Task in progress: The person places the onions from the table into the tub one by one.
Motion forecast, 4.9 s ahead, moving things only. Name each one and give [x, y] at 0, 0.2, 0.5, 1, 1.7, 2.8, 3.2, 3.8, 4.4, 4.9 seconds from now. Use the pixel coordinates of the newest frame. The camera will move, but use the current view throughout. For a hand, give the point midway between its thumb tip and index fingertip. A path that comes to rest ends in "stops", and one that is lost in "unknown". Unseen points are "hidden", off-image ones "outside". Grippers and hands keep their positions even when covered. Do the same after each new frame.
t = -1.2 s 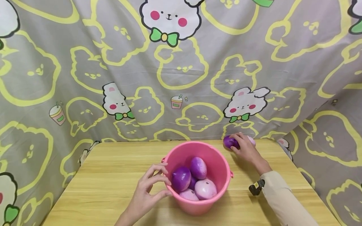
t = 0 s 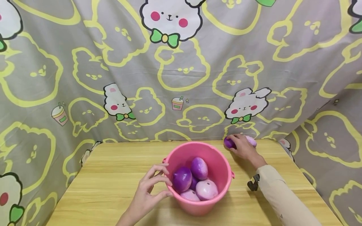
dark purple onion: [231, 142] [230, 143] [229, 145] [228, 147] [229, 147] [234, 145] [237, 144] [240, 142] [246, 142] [248, 142]
right hand: [229, 144] [229, 145] [227, 147] [225, 148] [226, 148] [232, 147] [235, 147] [238, 145] [245, 144] [247, 145]

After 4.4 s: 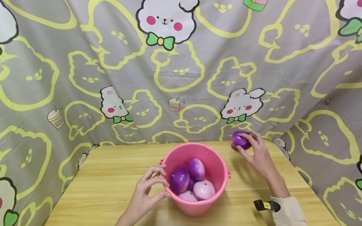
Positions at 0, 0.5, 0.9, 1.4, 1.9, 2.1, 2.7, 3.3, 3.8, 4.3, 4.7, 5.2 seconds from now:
dark purple onion: [242, 140] [243, 140] [244, 140] [246, 139] [247, 139] [247, 138] [247, 138] [245, 139] [242, 141] [235, 144] [232, 146] [223, 151]
right hand: [240, 142] [242, 143] [243, 143] [245, 143] [246, 143] [246, 142] [246, 142] [245, 145] [241, 147] [235, 150] [231, 153] [223, 158]

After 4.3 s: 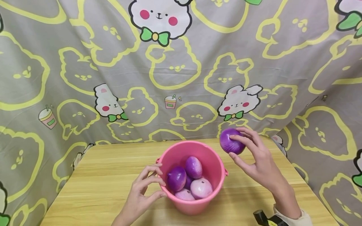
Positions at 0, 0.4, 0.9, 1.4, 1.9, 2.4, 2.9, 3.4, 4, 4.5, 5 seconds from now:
dark purple onion: [232, 142] [229, 144] [220, 150] [215, 156] [210, 161] [204, 167] [201, 174] [200, 176] [192, 191] stops
right hand: [232, 148] [228, 151] [220, 156] [215, 163] [210, 169] [204, 174] [201, 181] [199, 183] [198, 184] [202, 178] [212, 166]

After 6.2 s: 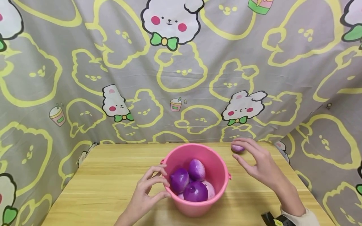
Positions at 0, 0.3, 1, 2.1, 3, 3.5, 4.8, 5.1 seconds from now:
right hand: [234, 151] [235, 148] [234, 143] [240, 135] [245, 134] [246, 135] [244, 141] [243, 142]

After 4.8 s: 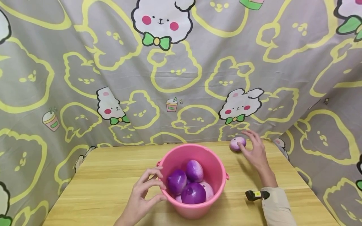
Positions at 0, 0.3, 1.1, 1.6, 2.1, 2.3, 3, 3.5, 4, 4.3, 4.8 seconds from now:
right hand: [242, 139] [241, 141] [239, 144] [237, 145] [236, 145] [235, 145] [236, 146] [238, 146] [240, 144] stops

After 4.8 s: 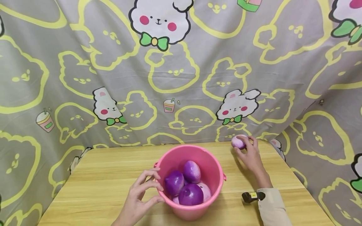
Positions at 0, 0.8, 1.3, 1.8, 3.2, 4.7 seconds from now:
pale purple onion: [239, 142] [241, 140] [242, 138] [245, 135] [247, 131] [244, 130]
right hand: [238, 144] [239, 142] [241, 141] [243, 138] [246, 134] [243, 136]

